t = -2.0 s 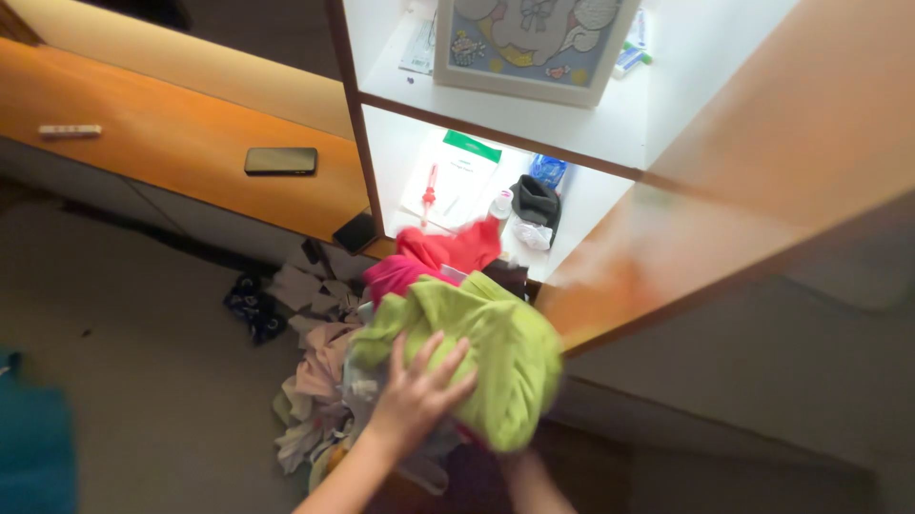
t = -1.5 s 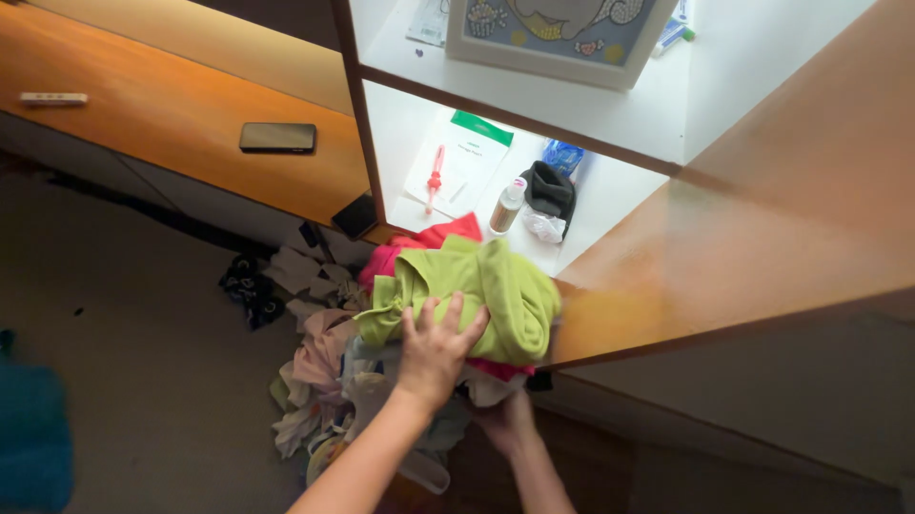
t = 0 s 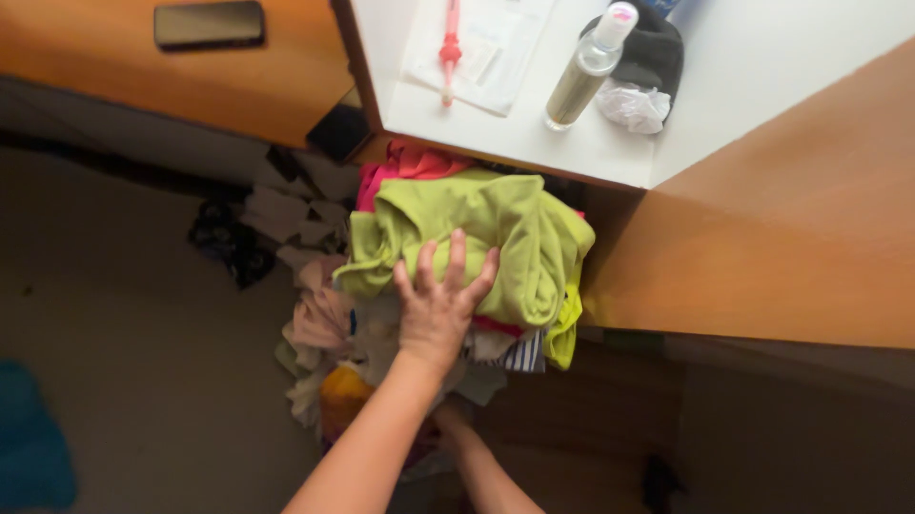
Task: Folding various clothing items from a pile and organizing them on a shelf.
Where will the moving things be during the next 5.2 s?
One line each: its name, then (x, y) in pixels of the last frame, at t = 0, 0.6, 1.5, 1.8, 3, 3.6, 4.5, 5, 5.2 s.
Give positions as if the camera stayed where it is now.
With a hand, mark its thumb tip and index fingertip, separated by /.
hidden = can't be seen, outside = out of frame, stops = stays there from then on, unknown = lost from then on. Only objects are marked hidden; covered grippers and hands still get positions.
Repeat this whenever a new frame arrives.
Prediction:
light green shirt: (472, 243) (488, 252) (465, 307) (481, 369) (439, 305) (233, 314) hidden (548, 331) outside
bundle of pink, red and white clothes: (400, 171) (412, 183) (342, 255) (383, 270) (405, 386) (180, 346) outside stops
orange and purple tie-dye garment: (357, 407) (400, 492) outside outside stops
left hand: (454, 286)/(493, 251) (473, 304)/(515, 267) (440, 345)/(502, 324) (437, 406)/(512, 416) (381, 259)/(350, 205) (252, 321)/(243, 319) outside unknown
right hand: (424, 403)/(420, 409) (419, 463)/(442, 434) (422, 489)/(431, 455) outside/(532, 491) (487, 378)/(523, 328) (316, 399)/(337, 359) unknown

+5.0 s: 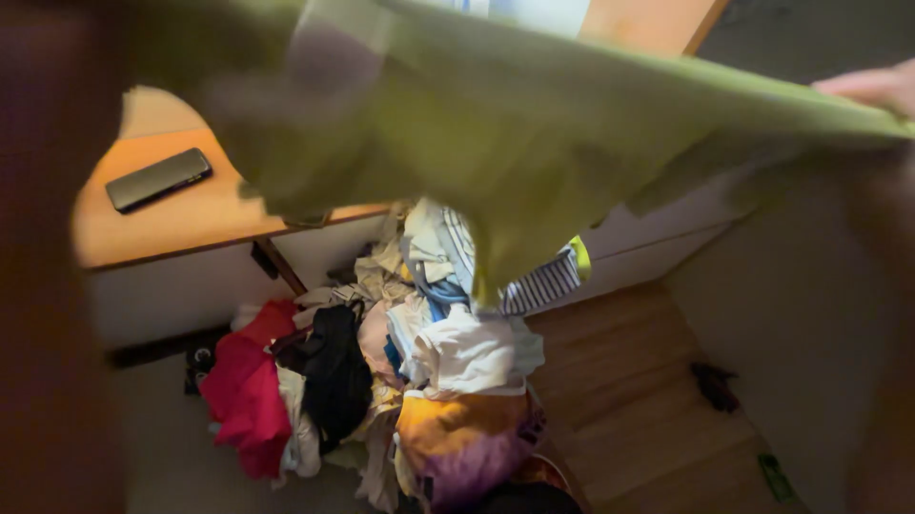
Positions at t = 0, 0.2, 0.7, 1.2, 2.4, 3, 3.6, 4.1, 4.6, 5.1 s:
light green shirt: (500, 128) (474, 247) (458, 357) (461, 366) (408, 103) (418, 297) (415, 290) (425, 286) (419, 264) (410, 276)
bundle of striped and grey clothes: (493, 271) (493, 271) (493, 271) (446, 213) (312, 377) stops
neon yellow shirt: (579, 258) (579, 258) (579, 258) (502, 209) (291, 300) stops
right hand: (808, 262)/(772, 233) (739, 356)/(700, 324) (720, 301)/(699, 299) (503, 265)/(480, 269) (800, 191)/(744, 141) (597, 344)/(582, 338) (592, 309)/(584, 317) (584, 320)/(581, 314) (584, 288)/(570, 260) (547, 287)/(540, 269)

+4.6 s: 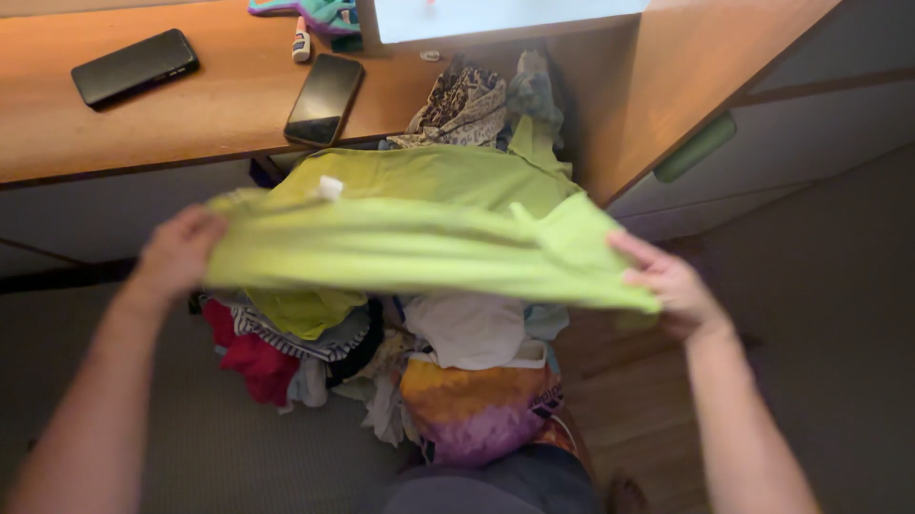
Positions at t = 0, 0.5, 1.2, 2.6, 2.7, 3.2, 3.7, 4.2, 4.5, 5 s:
light green shirt: (429, 228) (418, 237) (420, 234) (392, 283) (390, 281) (397, 276) (327, 244) (390, 271) (314, 224) (353, 260)
left hand: (223, 224)/(225, 226) (270, 218)/(263, 204) (386, 162)/(398, 142) (235, 249)/(208, 255) (253, 254)/(209, 260) (266, 263)/(234, 253) (130, 178)/(145, 167) (313, 193)/(311, 177) (118, 142)/(152, 124) (251, 215)/(248, 192)
right hand: (627, 278)/(614, 238) (577, 262)/(571, 240) (516, 167)/(520, 171) (540, 286)/(538, 279) (546, 282)/(535, 285) (572, 276)/(540, 290) (528, 286)/(528, 268) (530, 300)/(541, 272) (420, 305)/(421, 261) (399, 296)/(404, 263)

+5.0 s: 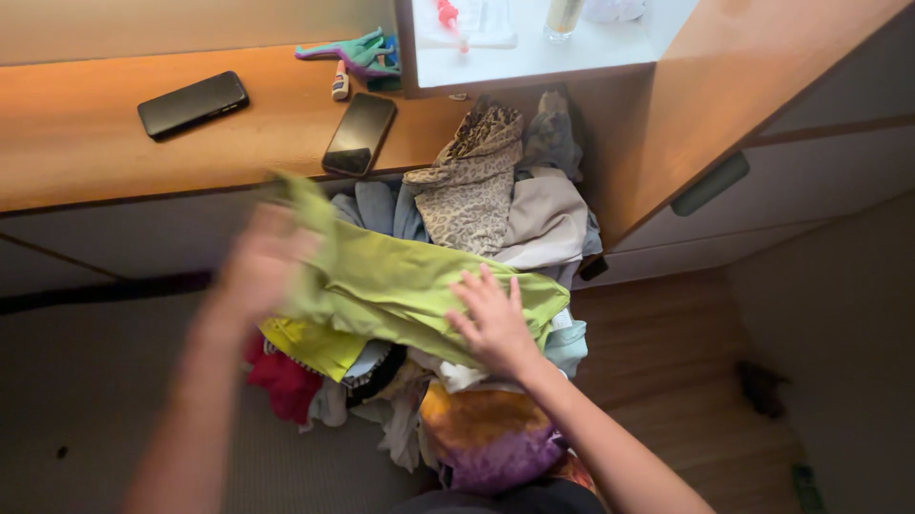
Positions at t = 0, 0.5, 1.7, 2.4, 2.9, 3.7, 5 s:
light green shirt: (407, 286) (443, 301) (522, 331) (659, 326) outside outside outside
white shorts: (465, 376) (465, 376) (465, 376) (465, 376) (465, 376) (465, 376) (509, 304)
left hand: (315, 241)/(311, 218) (359, 262)/(324, 255) (511, 316)/(486, 303) (645, 427)/(674, 408) (628, 348)/(622, 254) (455, 278)/(434, 253) (435, 325)/(448, 318)
right hand: (448, 321)/(452, 289) (481, 311)/(476, 302) (570, 323)/(594, 303) (681, 359)/(646, 338) outside (864, 105)/(824, 91) (592, 263)/(594, 234)

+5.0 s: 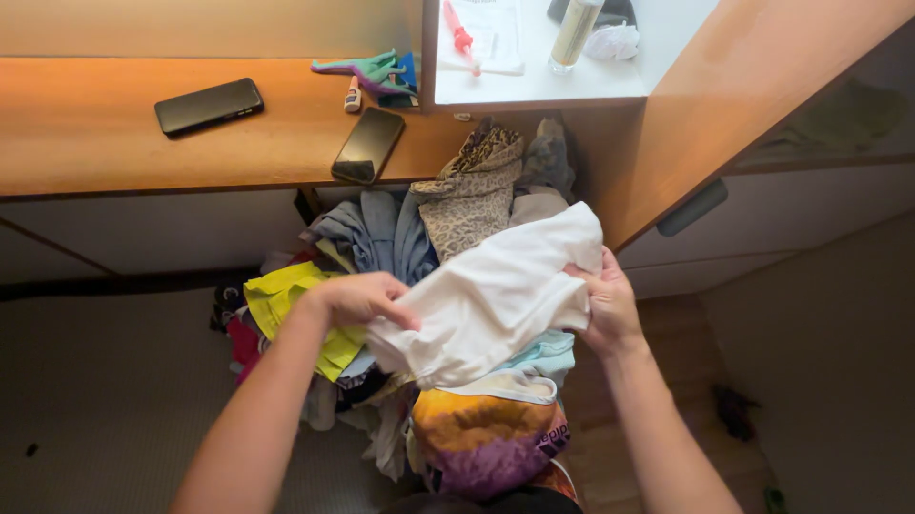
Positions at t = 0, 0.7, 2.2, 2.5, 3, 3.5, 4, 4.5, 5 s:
neon yellow shirt: (293, 311) (293, 311) (293, 311) (293, 311) (293, 311) (293, 311) (293, 311) (321, 322) (408, 217)
white shorts: (489, 297) (500, 272) (492, 278) (468, 253) (494, 257) (411, 133) (394, 124) stops
black smartphone: (367, 146) (367, 146) (367, 146) (367, 146) (374, 124) (287, 126) (271, 131) stops
left hand: (420, 321)/(432, 316) (463, 239)/(489, 201) (454, 251)/(459, 196) (444, 221)/(424, 200) (388, 170)/(353, 136) (313, 162)/(269, 142) (299, 170)/(242, 154) (330, 315)/(320, 292) outside
right hand: (566, 266)/(569, 241) (582, 205)/(568, 202) (550, 222)/(478, 218) (491, 255)/(464, 245) (519, 265)/(487, 256) (419, 145)/(400, 145) (435, 255)/(431, 252) (471, 329)/(468, 317) (480, 226)/(491, 165)

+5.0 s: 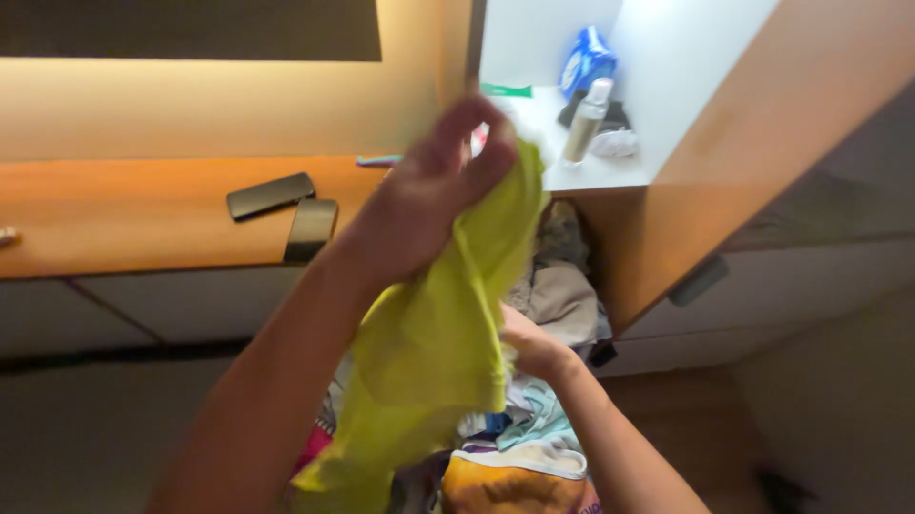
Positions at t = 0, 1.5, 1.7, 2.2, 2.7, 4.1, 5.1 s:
neon yellow shirt: (436, 336) (490, 358) (493, 357) (523, 347) (520, 303) (521, 323) (498, 370)
left hand: (502, 157)/(499, 163) (472, 418)/(462, 416) (489, 471)/(472, 427) (437, 336)/(428, 313) unknown
right hand: (490, 318)/(499, 262) (573, 413)/(571, 375) (574, 406)/(578, 393) (608, 373)/(603, 371) (848, 314)/(841, 312) (760, 380)/(740, 354) (669, 442)/(659, 419)

